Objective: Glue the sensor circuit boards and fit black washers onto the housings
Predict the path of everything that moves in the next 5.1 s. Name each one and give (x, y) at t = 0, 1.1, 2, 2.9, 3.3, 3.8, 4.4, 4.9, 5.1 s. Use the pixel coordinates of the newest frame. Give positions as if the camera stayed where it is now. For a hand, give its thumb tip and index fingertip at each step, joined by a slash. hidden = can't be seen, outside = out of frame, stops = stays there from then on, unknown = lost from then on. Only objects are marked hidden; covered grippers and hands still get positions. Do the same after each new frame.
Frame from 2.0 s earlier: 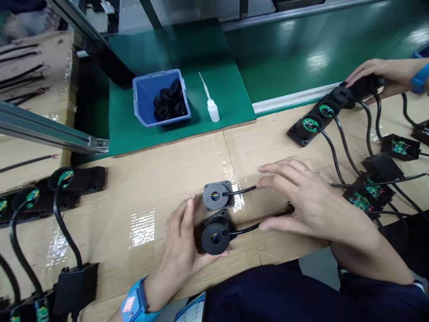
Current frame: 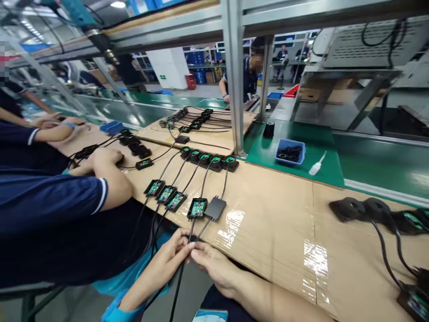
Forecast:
black sensor housing with cable and circuit box: (217, 163) (248, 179) (286, 223) (287, 219) (287, 219) (287, 219) (287, 219) (287, 219) (284, 222)
black sensor housing with cable and circuit box: (231, 164) (261, 173) (293, 202) stops
white glue bottle with long nozzle: (316, 167) (316, 167) (316, 167) (316, 167) (314, 168) (336, 169) (348, 197) (361, 201) (356, 202)
black slotted washer: hidden hidden hidden hidden hidden (279, 172) (268, 195) stops
black slotted washer: hidden hidden hidden hidden hidden (280, 171) (266, 176) (274, 180) (274, 180)
left hand: (193, 239)/(194, 239) (249, 188)/(253, 177) (295, 191)/(301, 193) (295, 156)/(295, 151) (298, 153)/(297, 148) (278, 174)/(279, 172) (272, 184)/(269, 180) (286, 225)/(284, 203) (289, 237)/(289, 216)
right hand: (191, 252)/(189, 246) (363, 281)/(332, 282) (421, 304)/(415, 288) (387, 238)/(381, 227) (313, 166)/(315, 164) (327, 165)/(327, 167) (346, 195)/(341, 193) (371, 196)/(349, 192) (369, 193)/(351, 199)

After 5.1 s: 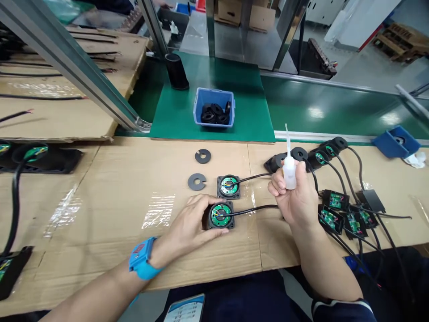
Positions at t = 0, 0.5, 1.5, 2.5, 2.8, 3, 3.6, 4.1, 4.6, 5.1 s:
black sensor housing with cable and circuit box: (221, 216) (218, 225) (220, 234) (218, 246) (217, 244) (216, 244) (216, 244) (221, 238) (231, 236) (230, 238)
white glue bottle with long nozzle: (290, 172) (287, 180) (287, 193) (286, 228) (281, 235) (277, 235) (273, 236) (288, 225) (268, 219) (266, 217)
left hand: (228, 231)/(225, 204) (220, 232)/(226, 204) (222, 247)/(231, 240) (222, 256)/(225, 236) (221, 256)/(219, 235) (221, 255)/(220, 235) (221, 256)/(220, 227) (222, 253)/(224, 218) (228, 254)/(228, 219) (226, 254)/(227, 220)
right hand: (303, 159)/(284, 168) (298, 167)/(284, 177) (295, 180)/(284, 188) (279, 226)/(274, 222) (272, 239)/(267, 226) (266, 243)/(262, 227) (260, 245)/(258, 227) (286, 227)/(275, 218) (251, 225)/(258, 219) (251, 224)/(256, 217)

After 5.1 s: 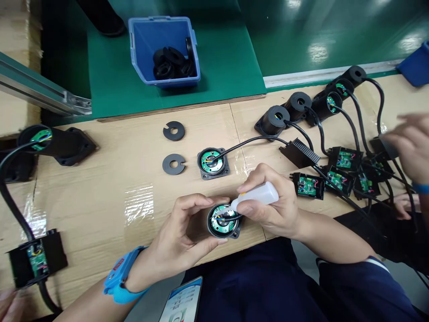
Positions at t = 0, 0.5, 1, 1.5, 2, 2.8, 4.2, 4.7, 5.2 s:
black sensor housing with cable and circuit box: (212, 163) (212, 163) (212, 163) (204, 176) (205, 181) (203, 184) (210, 177) (215, 181) (216, 181)
white glue bottle with long nozzle: (257, 198) (257, 199) (291, 155) (280, 148) (265, 163) (264, 170) (268, 157) (255, 162) (258, 160)
left hand: (220, 238)/(211, 205) (221, 237)/(211, 207) (217, 220)/(197, 176) (211, 180)/(203, 160) (209, 185)/(205, 158) (213, 191)/(192, 159) (215, 190)/(200, 157) (220, 193)/(205, 155) (223, 193)/(208, 156)
right hand: (234, 213)/(243, 199) (236, 215)/(245, 201) (292, 130)/(279, 157) (266, 135)/(264, 146) (238, 166)/(247, 158) (234, 173)/(246, 162) (256, 150)/(252, 151) (235, 161)/(242, 159) (241, 157)/(246, 157)

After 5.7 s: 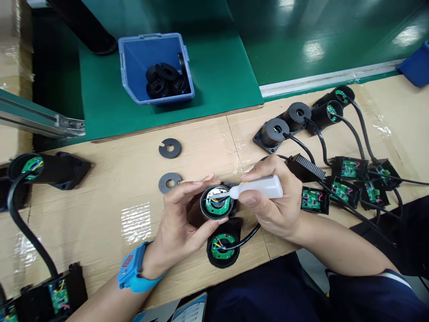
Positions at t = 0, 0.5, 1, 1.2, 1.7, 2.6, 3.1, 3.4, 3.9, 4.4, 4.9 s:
black sensor housing with cable and circuit box: (223, 245) (223, 245) (223, 245) (223, 245) (224, 242) (227, 241) (227, 236) (228, 233) (226, 234) (224, 234) (221, 234)
black sensor housing with cable and circuit box: (217, 202) (217, 192) stops
white glue bottle with long nozzle: (259, 189) (288, 148) (227, 72) (218, 82) stops
black slotted washer: (170, 183) (170, 183) (168, 185) (160, 189) (209, 247) (225, 240) (228, 240) (228, 238) (226, 240) (223, 241) (222, 239)
left hand: (223, 217)/(205, 184) (216, 208)/(203, 170) (170, 198)/(170, 185) (165, 199)/(165, 190) (232, 267)/(206, 265) (236, 267)/(230, 235) (234, 259)/(232, 228) (233, 262)/(232, 228) (216, 240)/(228, 224) (216, 236)/(222, 222) (181, 186)/(186, 178)
right hand: (238, 197)/(244, 186) (294, 132)/(278, 141) (219, 89)/(222, 71) (211, 96)/(212, 68) (250, 243)/(247, 232) (248, 233)/(251, 230) unknown

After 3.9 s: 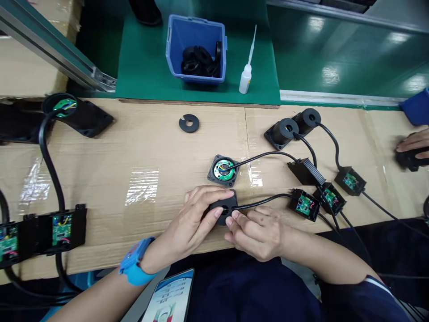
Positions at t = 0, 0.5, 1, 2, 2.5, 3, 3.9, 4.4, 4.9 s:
black slotted washer: (189, 123) (189, 123) (189, 123) (194, 119) (205, 125) (206, 166) (222, 171) stops
left hand: (217, 209)/(231, 196) (217, 205)/(225, 195) (199, 154)/(202, 150) (195, 128)/(192, 118) (212, 131)/(203, 133) (222, 185)/(202, 173) (216, 182)/(222, 175) (225, 182)/(227, 169) (222, 181)/(234, 164)
right hand: (226, 235)/(229, 227) (226, 234)/(230, 226) (227, 233)/(229, 223) (230, 232)/(228, 226) (227, 234)/(228, 223) (256, 169)/(251, 157) (252, 163)/(251, 164) (247, 165)/(249, 165) (222, 214)/(226, 180)

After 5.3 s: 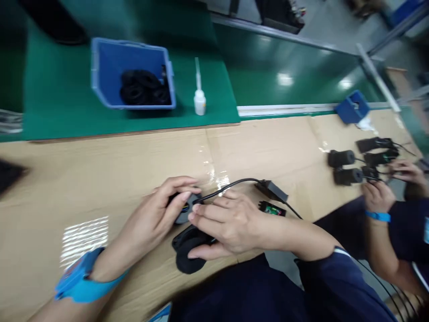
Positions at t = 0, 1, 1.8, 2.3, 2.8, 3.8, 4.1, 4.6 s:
black sensor housing with cable and circuit box: (191, 250) (198, 250) (200, 245) (195, 246) (192, 243) (193, 248) (192, 252) (192, 252)
black slotted washer: (190, 257) (197, 254) (200, 247) (197, 248) (193, 246) (194, 254) stops
left hand: (192, 195)/(198, 181) (192, 278)/(186, 268) (201, 256)/(206, 253) unknown
right hand: (191, 260)/(194, 219) (202, 281)/(196, 217) (204, 256)/(196, 220) (202, 249)/(200, 225) (201, 248)/(199, 224) (200, 262)/(195, 219) (198, 262)/(193, 218) (200, 257)/(193, 218)

